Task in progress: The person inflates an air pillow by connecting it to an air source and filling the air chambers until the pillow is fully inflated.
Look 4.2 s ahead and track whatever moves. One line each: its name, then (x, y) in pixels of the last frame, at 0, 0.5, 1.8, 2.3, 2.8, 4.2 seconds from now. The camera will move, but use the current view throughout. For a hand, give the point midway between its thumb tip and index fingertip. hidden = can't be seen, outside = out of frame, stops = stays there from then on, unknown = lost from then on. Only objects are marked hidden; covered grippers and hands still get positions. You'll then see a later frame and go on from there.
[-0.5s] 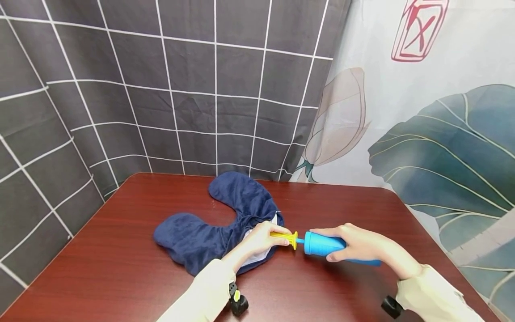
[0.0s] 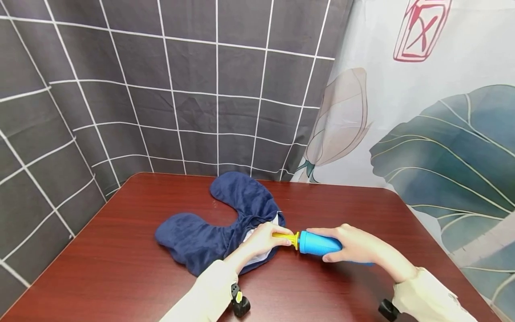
blue hand pump with yellow nozzle: (320, 245) (348, 249) (353, 249) (325, 244) (323, 244) (368, 250)
right hand: (319, 246) (350, 252) (355, 251) (326, 246) (324, 246) (373, 251)

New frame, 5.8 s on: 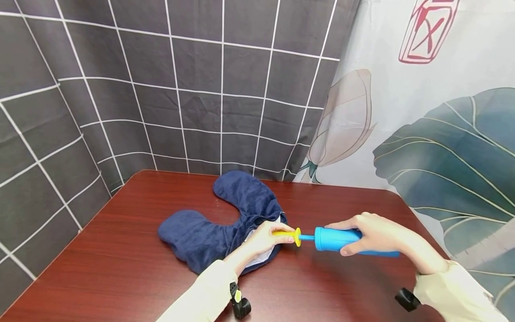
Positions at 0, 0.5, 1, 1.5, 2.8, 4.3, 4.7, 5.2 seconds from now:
blue hand pump with yellow nozzle: (335, 240) (368, 243) (366, 236) (332, 231) (342, 227) (307, 225) (308, 227) (336, 226)
left hand: (299, 238) (298, 237) (298, 235) (297, 233) (291, 231) stops
right hand: (337, 242) (375, 243) (372, 236) (334, 232) (346, 227) (308, 226) (310, 228) (339, 228)

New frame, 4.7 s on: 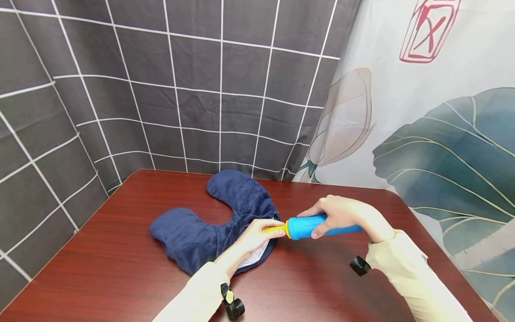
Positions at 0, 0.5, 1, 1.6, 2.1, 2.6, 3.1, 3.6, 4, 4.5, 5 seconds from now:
blue hand pump with yellow nozzle: (308, 227) (336, 227) (367, 227) (349, 228) (317, 228) (309, 230) (336, 228) (363, 226) (363, 227) (335, 229) (309, 230)
right hand: (309, 228) (339, 228) (374, 226) (352, 226) (318, 229) (311, 230) (340, 227) (370, 223) (369, 225) (338, 228) (309, 231)

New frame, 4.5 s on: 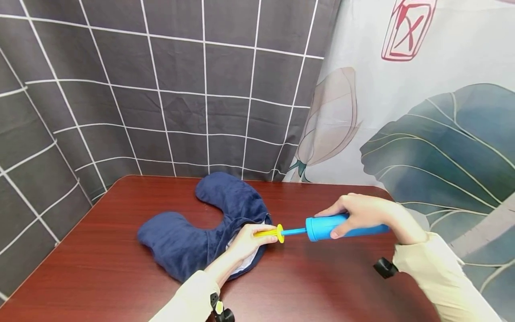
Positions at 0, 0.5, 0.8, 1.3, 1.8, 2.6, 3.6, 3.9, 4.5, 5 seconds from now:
blue hand pump with yellow nozzle: (324, 228) (299, 230) (303, 231) (333, 227) (355, 227) (316, 228) (319, 235) (340, 231) (350, 230) (313, 232)
right hand: (327, 227) (299, 231) (304, 232) (338, 227) (363, 224) (318, 228) (322, 239) (344, 235) (354, 233) (315, 235)

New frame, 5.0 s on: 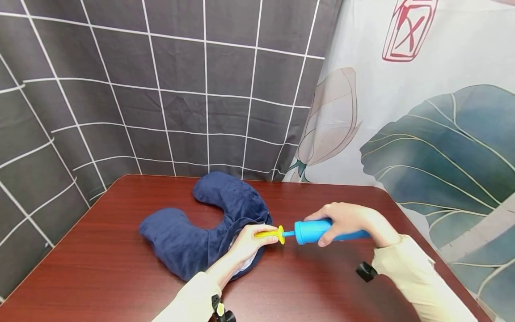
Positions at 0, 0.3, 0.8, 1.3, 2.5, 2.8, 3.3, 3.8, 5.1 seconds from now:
blue hand pump with yellow nozzle: (313, 232) (300, 232) (314, 230) (350, 230) (305, 233) (301, 233) (324, 231) (358, 230) (300, 229)
right hand: (315, 235) (301, 235) (316, 234) (356, 232) (304, 237) (302, 236) (327, 234) (363, 232) (301, 232)

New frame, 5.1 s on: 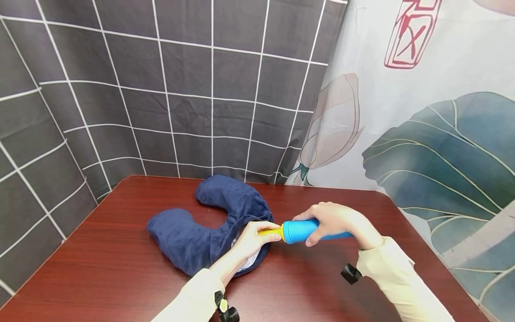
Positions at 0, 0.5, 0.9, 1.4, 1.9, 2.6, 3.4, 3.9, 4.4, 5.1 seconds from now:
blue hand pump with yellow nozzle: (303, 231) (321, 229) (350, 230) (356, 234) (321, 232) (308, 232) (364, 232) (344, 232) (306, 230) (329, 232)
right hand: (303, 234) (323, 233) (354, 233) (361, 234) (322, 235) (309, 235) (368, 234) (346, 233) (306, 233) (331, 234)

